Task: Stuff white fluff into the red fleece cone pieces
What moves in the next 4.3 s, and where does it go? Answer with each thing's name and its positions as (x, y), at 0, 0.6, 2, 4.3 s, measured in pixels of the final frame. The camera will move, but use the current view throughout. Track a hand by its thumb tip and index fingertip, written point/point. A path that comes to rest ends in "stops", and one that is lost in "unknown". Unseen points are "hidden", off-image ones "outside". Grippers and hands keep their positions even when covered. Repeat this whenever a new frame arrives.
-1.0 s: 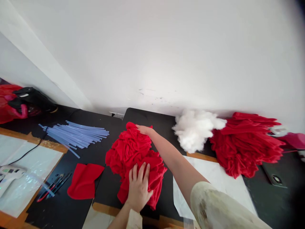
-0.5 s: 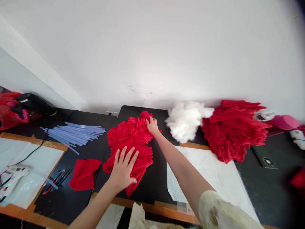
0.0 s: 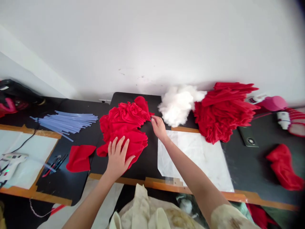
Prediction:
left hand: (132, 153)/(128, 139) (166, 172)/(170, 163) outside outside
right hand: (153, 119)/(151, 117) (196, 163)/(191, 158) (185, 156)/(183, 147) unknown

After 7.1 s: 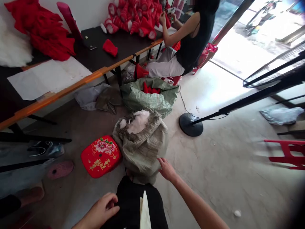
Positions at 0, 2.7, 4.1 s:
grey-green woven sack of fluff: (142, 145) (147, 141) (143, 140)
large clump of white fluff: (138, 122) (138, 122) (144, 128)
left hand: (118, 207)/(117, 206) (129, 151)/(122, 150) (118, 129)/(119, 131)
right hand: (161, 169)/(157, 159) (159, 133)/(158, 132) (150, 134)/(150, 128)

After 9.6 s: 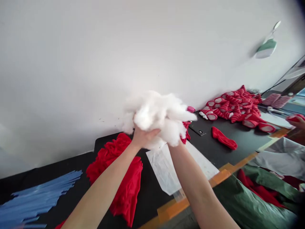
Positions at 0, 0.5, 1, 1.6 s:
large clump of white fluff: hidden (145, 128) (143, 126) (171, 195)

